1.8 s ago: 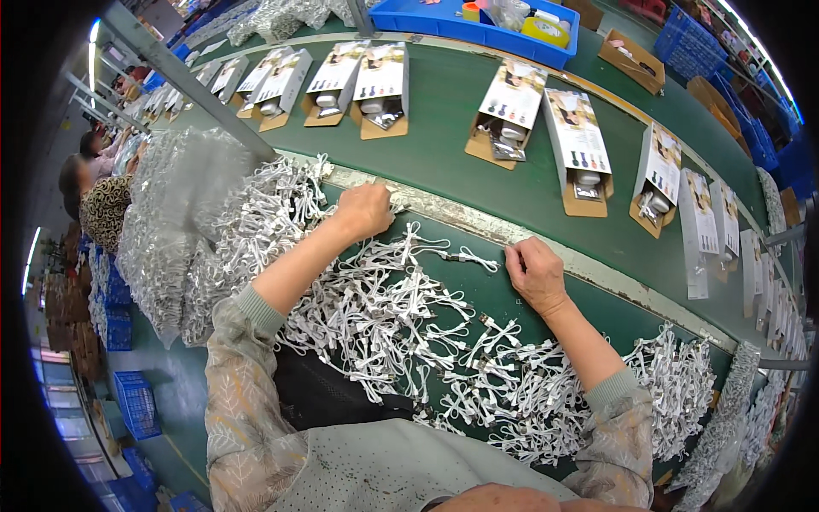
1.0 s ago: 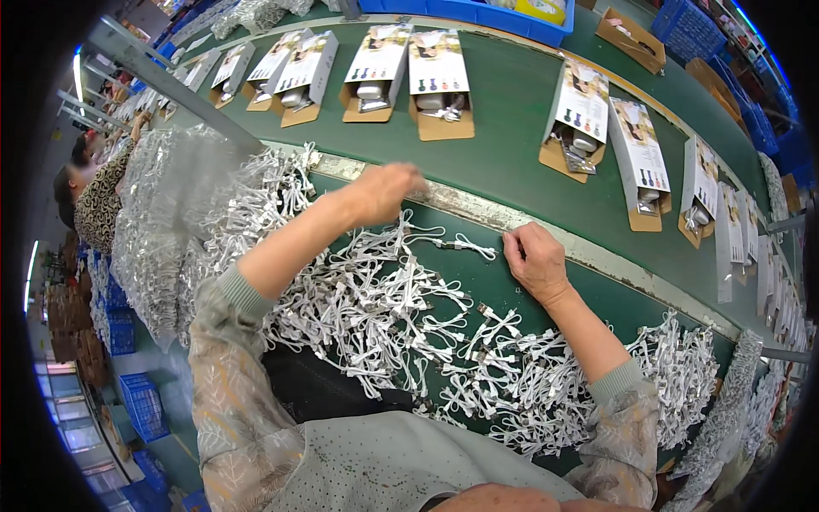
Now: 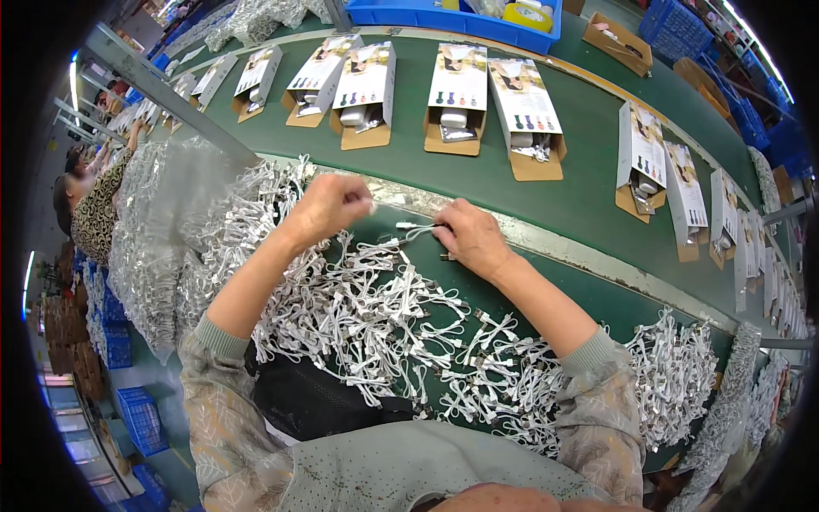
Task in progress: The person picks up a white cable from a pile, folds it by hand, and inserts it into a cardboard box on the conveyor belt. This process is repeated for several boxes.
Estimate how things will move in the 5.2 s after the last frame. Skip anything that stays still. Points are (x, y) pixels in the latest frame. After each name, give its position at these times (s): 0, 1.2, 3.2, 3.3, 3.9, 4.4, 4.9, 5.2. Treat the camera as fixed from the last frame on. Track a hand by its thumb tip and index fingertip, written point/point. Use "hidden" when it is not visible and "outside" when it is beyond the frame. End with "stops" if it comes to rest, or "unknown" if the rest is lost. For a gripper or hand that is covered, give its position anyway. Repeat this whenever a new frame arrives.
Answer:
white USB cable: (417, 229) (460, 242) (449, 137) (449, 137) hidden hidden hidden hidden
white USB cable: (474, 256) (474, 256) (339, 167) (331, 166) (339, 107) hidden hidden hidden
white USB cable: hidden hidden hidden hidden hidden (403, 273) (462, 202) (441, 172)
left hand: (368, 208)/(362, 204) (419, 274)/(427, 258) (330, 179)/(336, 179) (326, 178)/(331, 178) (336, 119)/(337, 122) (371, 188)/(374, 162) (393, 254)/(404, 239) (392, 259)/(393, 247)
right hand: (439, 232)/(439, 222) (479, 257)/(485, 253) (463, 189)/(469, 180) (462, 186)/(469, 178) (437, 212)/(434, 191) (422, 288)/(421, 283) (456, 202)/(458, 201) (452, 176)/(457, 177)

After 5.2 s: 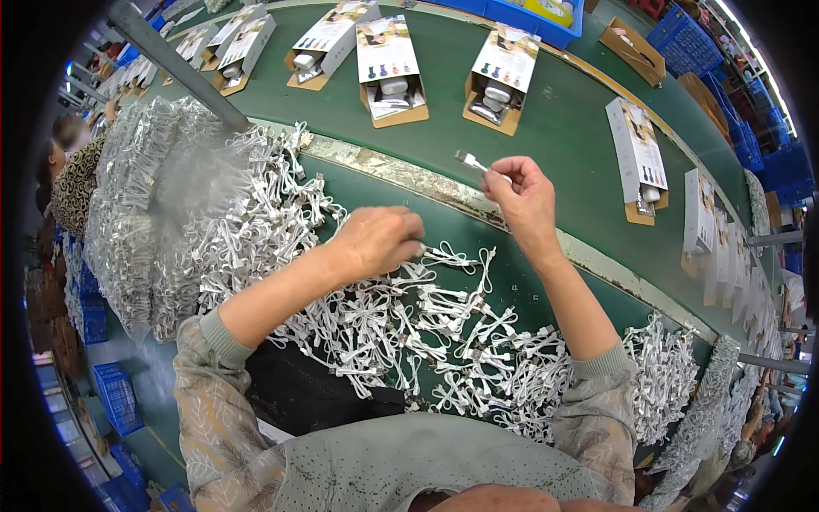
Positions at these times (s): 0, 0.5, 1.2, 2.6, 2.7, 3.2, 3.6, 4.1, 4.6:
white USB cable: (477, 166) (507, 136) (596, 189) hidden hidden hidden hidden hidden hidden
white USB cable: (444, 256) (513, 265) (503, 100) hidden hidden hidden hidden hidden hidden
white USB cable: hidden (498, 276) (498, 276) (519, 205) (493, 163) hidden hidden hidden hidden
white USB cable: (485, 269) (485, 269) (485, 269) (529, 267) (519, 243) (421, 76) hidden hidden hidden
white USB cable: hidden hidden hidden (457, 291) (457, 291) (457, 291) (457, 291) (460, 234) (491, 195)
white USB cable: hidden hidden hidden hidden hidden hidden hidden (422, 229) (381, 201)
left hand: (415, 250)/(415, 238) (490, 276)/(488, 270) (500, 117)/(493, 116) (496, 273)/(487, 259) (486, 250)/(472, 240) (408, 91)/(402, 92) (449, 76)/(446, 68) (400, 225)/(410, 215) (378, 195)/(373, 197)
right hand: (489, 172)/(491, 173) (514, 151)/(513, 144) (603, 201)/(606, 201) (562, 243)/(558, 247) (532, 200)/(528, 206) (525, 229)/(539, 240) (512, 240)/(519, 235) (482, 223)/(483, 225) (480, 173)/(481, 184)

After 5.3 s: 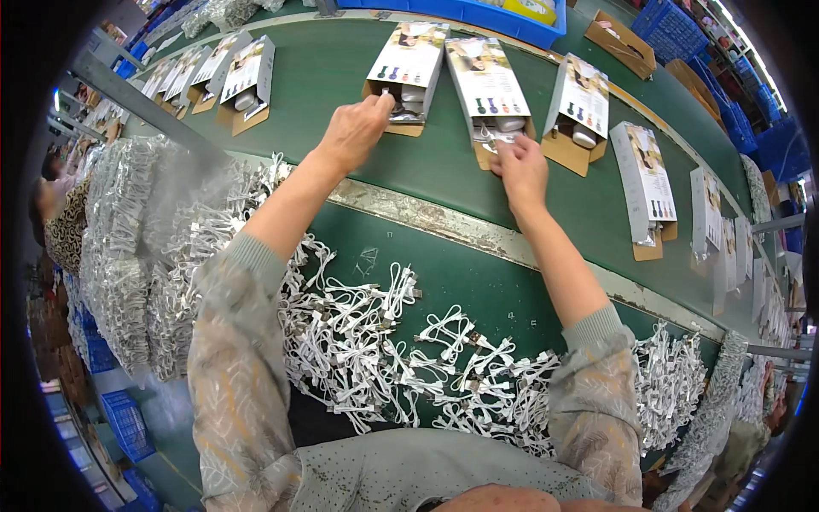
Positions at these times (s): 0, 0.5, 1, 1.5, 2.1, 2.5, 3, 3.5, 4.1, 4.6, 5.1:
white USB cable: (399, 288) (384, 315) outside (424, 356) (587, 220) hidden hidden hidden hidden hidden hidden
white USB cable: hidden hidden (416, 304) (425, 282) (425, 282) (437, 283) (434, 104) hidden hidden hidden hidden
white USB cable: hidden hidden (421, 314) (433, 296) (433, 296) (463, 311) (478, 122) (578, 194) (761, 416) stops
white USB cable: hidden hidden hidden hidden hidden hidden hidden hidden (592, 392) (563, 452) (611, 424)
left hand: (382, 116)/(383, 110) (376, 297)/(405, 289) outside/(419, 504) (406, 362)/(393, 347) (556, 242)/(578, 216) (499, 415)/(497, 405) (502, 143)/(484, 138) (522, 181)/(502, 177) (595, 347)/(609, 337) (565, 457)/(570, 446) (563, 463)/(554, 459)
right hand: (501, 143)/(506, 143) (517, 266)/(520, 267) (597, 449)/(602, 454) (637, 439)/(641, 444) (624, 353)/(628, 355) (624, 393)/(627, 395) (620, 314)/(625, 314) (644, 343)/(648, 344) (632, 332)/(634, 332) (587, 465)/(588, 456) (633, 449)/(625, 449)

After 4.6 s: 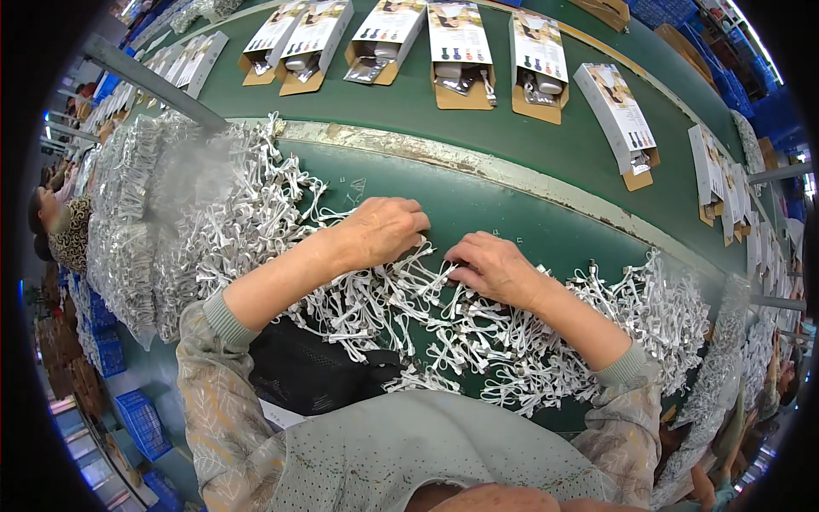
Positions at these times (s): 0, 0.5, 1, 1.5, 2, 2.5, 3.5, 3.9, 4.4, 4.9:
white USB cable: (417, 252) (416, 229) (389, 55) hidden hidden hidden hidden hidden hidden hidden
white USB cable: (443, 275) (475, 217) (491, 119) (503, 113) (545, 128) (538, 64) hidden hidden hidden hidden
white USB cable: hidden hidden hidden hidden hidden hidden hidden (601, 222) (622, 151) (602, 112)
white USB cable: hidden hidden hidden hidden hidden hidden hidden (602, 245) (599, 228) (575, 175)
left hand: (414, 246)/(420, 235) (399, 239)/(389, 233) (379, 65)/(373, 68) (462, 53)/(461, 48) (540, 125)/(536, 104) (551, 73)/(553, 62) (597, 101)/(604, 90) (594, 198)/(603, 179) (592, 238)/(588, 218) (564, 178)/(554, 174)
right hand: (457, 274)/(454, 258) (492, 226)/(494, 240) (506, 124)/(506, 139) (524, 115)/(522, 128) (569, 129)/(562, 141) (624, 163)/(624, 173) (609, 202)/(602, 186) (614, 232)/(616, 220) (631, 166)/(627, 168) (603, 117)/(606, 115)

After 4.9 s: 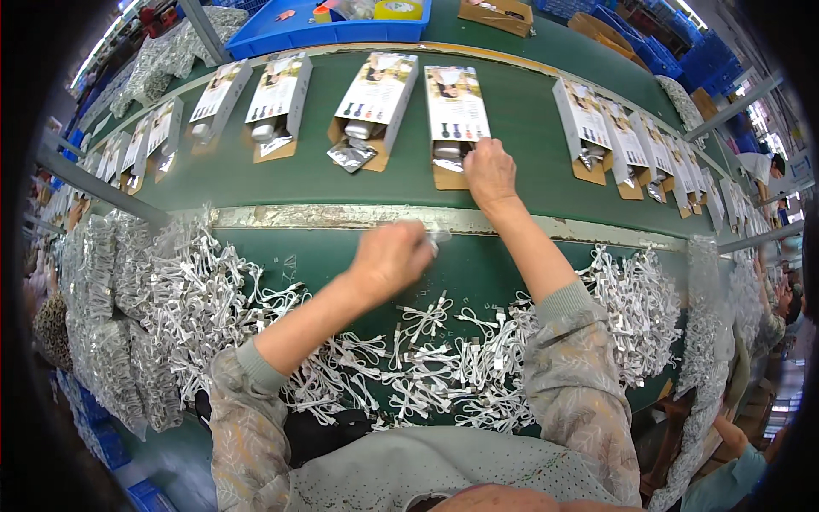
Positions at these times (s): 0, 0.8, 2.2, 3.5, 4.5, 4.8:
white USB cable: (435, 239) (447, 143) hidden hidden hidden hidden
white USB cable: (429, 316) (436, 278) hidden hidden hidden hidden
white USB cable: (422, 325) (422, 325) (376, 148) (380, 167) hidden hidden
white USB cable: hidden hidden hidden (370, 237) (333, 225) (335, 209)
white USB cable: hidden hidden hidden (356, 244) (316, 234) (307, 234)
left hand: (423, 246)/(413, 244) (401, 289)/(407, 265) (373, 165)/(387, 150) (349, 241)/(355, 233) (319, 236)/(321, 233) (304, 233)/(307, 228)
right hand: (472, 155)/(476, 151) (457, 273)/(458, 267) (402, 196)/(405, 199) (389, 157)/(384, 166) (343, 217)/(338, 211) (356, 208)/(358, 211)

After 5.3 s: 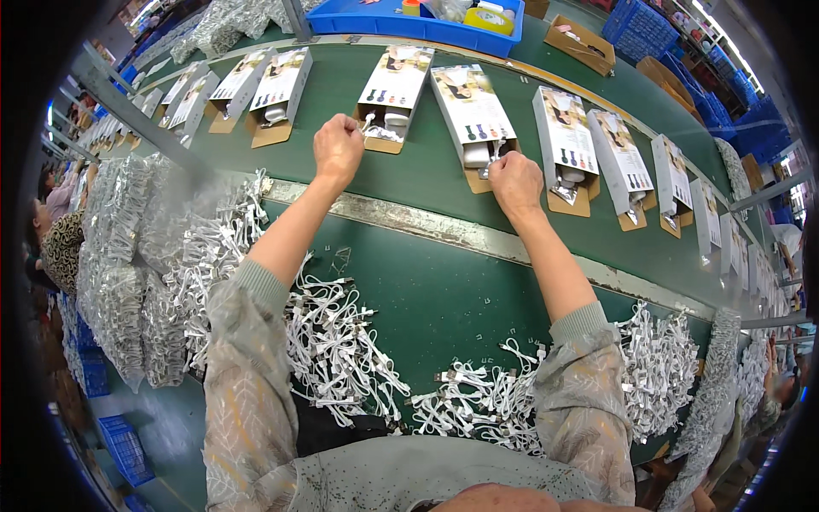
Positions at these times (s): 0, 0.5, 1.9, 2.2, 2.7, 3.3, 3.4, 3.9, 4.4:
white USB cable: (493, 156) (542, 170) hidden hidden hidden hidden hidden hidden hidden
white USB cable: (367, 125) (422, 125) hidden hidden hidden hidden hidden hidden hidden
white USB cable: hidden hidden (408, 128) (415, 126) (464, 130) hidden hidden hidden hidden
white USB cable: hidden hidden (341, 162) (341, 122) hidden hidden hidden hidden hidden
white USB cable: hidden hidden (416, 278) (416, 278) (416, 278) (416, 278) (407, 288) (415, 157) (459, 166)
white USB cable: hidden hidden hidden hidden hidden hidden (381, 278) (319, 158) (334, 111)
left hand: (356, 131)/(356, 130) (448, 283)/(465, 237) (333, 170)/(338, 170) (332, 129)/(330, 126) (389, 192)/(409, 182) (380, 275)/(384, 266) (376, 273)/(381, 266) (303, 177)/(302, 181) (327, 113)/(328, 110)
right hand: (501, 163)/(504, 168) (516, 201)/(526, 204) (408, 140)/(418, 146) (418, 139)/(426, 141) (454, 170)/(453, 166) (433, 287)/(436, 280) (436, 288)/(439, 283) (432, 169)/(437, 172) (458, 171)/(464, 161)

